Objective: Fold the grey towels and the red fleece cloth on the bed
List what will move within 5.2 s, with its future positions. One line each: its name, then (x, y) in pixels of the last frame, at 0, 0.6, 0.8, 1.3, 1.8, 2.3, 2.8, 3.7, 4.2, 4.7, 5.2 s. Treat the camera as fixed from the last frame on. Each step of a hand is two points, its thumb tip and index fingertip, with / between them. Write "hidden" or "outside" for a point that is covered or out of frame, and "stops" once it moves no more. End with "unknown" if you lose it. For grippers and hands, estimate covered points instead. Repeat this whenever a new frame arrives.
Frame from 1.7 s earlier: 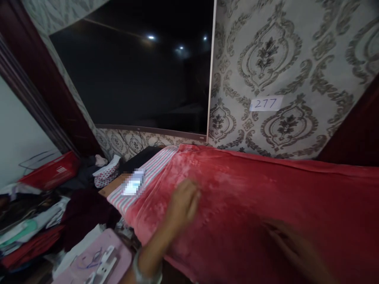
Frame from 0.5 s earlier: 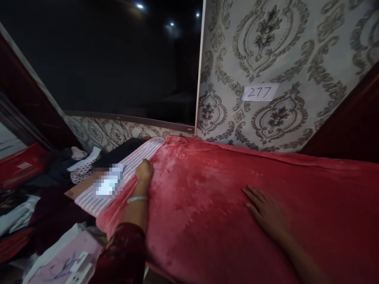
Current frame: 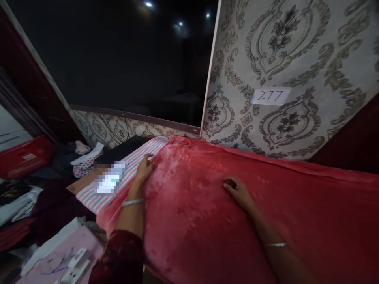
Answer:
red fleece cloth: (255, 213) (255, 205) (259, 205) (260, 205) (259, 204) (257, 203) (254, 201) (248, 197) (237, 195) (234, 192) (238, 189)
left hand: (155, 163)/(155, 158) (155, 160)/(154, 158) (154, 159)/(153, 156) (155, 164)/(155, 159) (150, 160)/(149, 153) (151, 162)/(151, 160) (151, 160)/(150, 161) (150, 160)/(148, 163) (151, 164)/(148, 165) (144, 159)/(144, 162) (145, 157)/(144, 161)
right hand: (225, 183)/(223, 180) (218, 192)/(218, 182) (220, 190)/(218, 182) (217, 191)/(218, 182) (220, 187)/(217, 187) (215, 189)/(216, 185) (221, 185)/(218, 190) (216, 188)/(218, 192) (214, 192)/(215, 194) (216, 188)/(217, 195) (212, 199)/(213, 193)

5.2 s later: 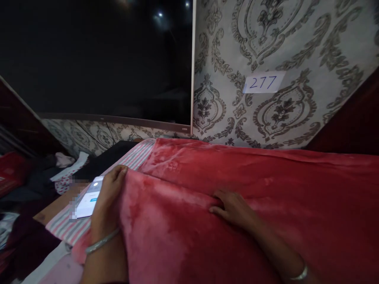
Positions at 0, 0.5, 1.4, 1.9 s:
red fleece cloth: (243, 209) (253, 216) outside outside
left hand: (128, 169)/(127, 173) (110, 167)/(116, 168) (109, 178)/(115, 178) (88, 179)/(98, 180)
right hand: (211, 206)/(211, 199) (213, 199)/(219, 204) (242, 215)/(237, 213) (273, 214)/(268, 213)

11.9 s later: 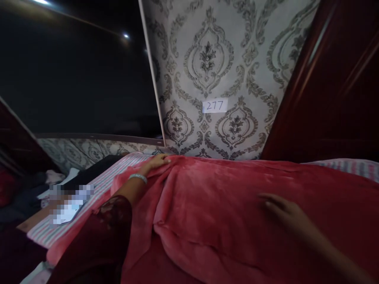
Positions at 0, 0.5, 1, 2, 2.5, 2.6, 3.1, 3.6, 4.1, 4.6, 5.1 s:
red fleece cloth: hidden (219, 222) (212, 237) (195, 238) (187, 256) (190, 256) (182, 283) (198, 260) (197, 265) (208, 262) (216, 254)
right hand: (264, 202)/(257, 196) (185, 179)/(179, 174) (182, 168)/(179, 168) (162, 157)/(161, 142) (148, 167)/(145, 171) (148, 167)/(144, 170) (127, 177)/(125, 150) (134, 150)/(137, 145) (160, 118)/(162, 111) (181, 128)/(185, 122) (187, 128)/(192, 123)

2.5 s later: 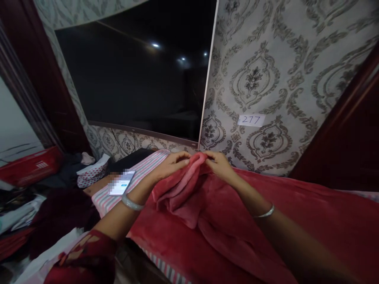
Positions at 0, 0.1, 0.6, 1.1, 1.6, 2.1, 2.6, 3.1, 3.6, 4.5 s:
red fleece cloth: (246, 229) (248, 230) (249, 243) (249, 238) (255, 237) (261, 238) (263, 238) (266, 244) (279, 262) (283, 265)
left hand: (191, 161)/(194, 162) (192, 166)/(193, 163) (195, 148)/(197, 150) (169, 179)/(171, 177) (168, 181)/(170, 178) (174, 167)/(176, 164) (200, 199)/(199, 196) (170, 180)/(171, 179) (183, 211)/(186, 212) (173, 215)/(174, 217)
right hand: (203, 159)/(199, 162) (204, 159)/(199, 161) (195, 163)/(191, 143) (204, 143)/(203, 140) (229, 123)/(230, 118) (241, 133)/(243, 129) (243, 134)/(246, 130) (277, 155)/(273, 150) (337, 253)/(345, 254) (334, 258)/(326, 252)

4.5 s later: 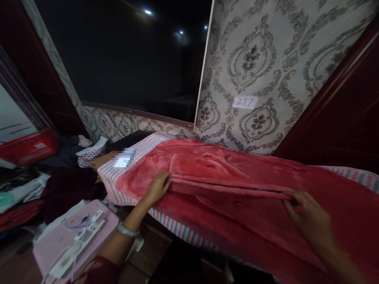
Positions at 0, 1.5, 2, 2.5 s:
red fleece cloth: (249, 205) (336, 165) (196, 174) (174, 176)
left hand: (169, 180)/(170, 182) (256, 60)/(262, 63) (145, 159)/(143, 160) (128, 163)/(125, 164)

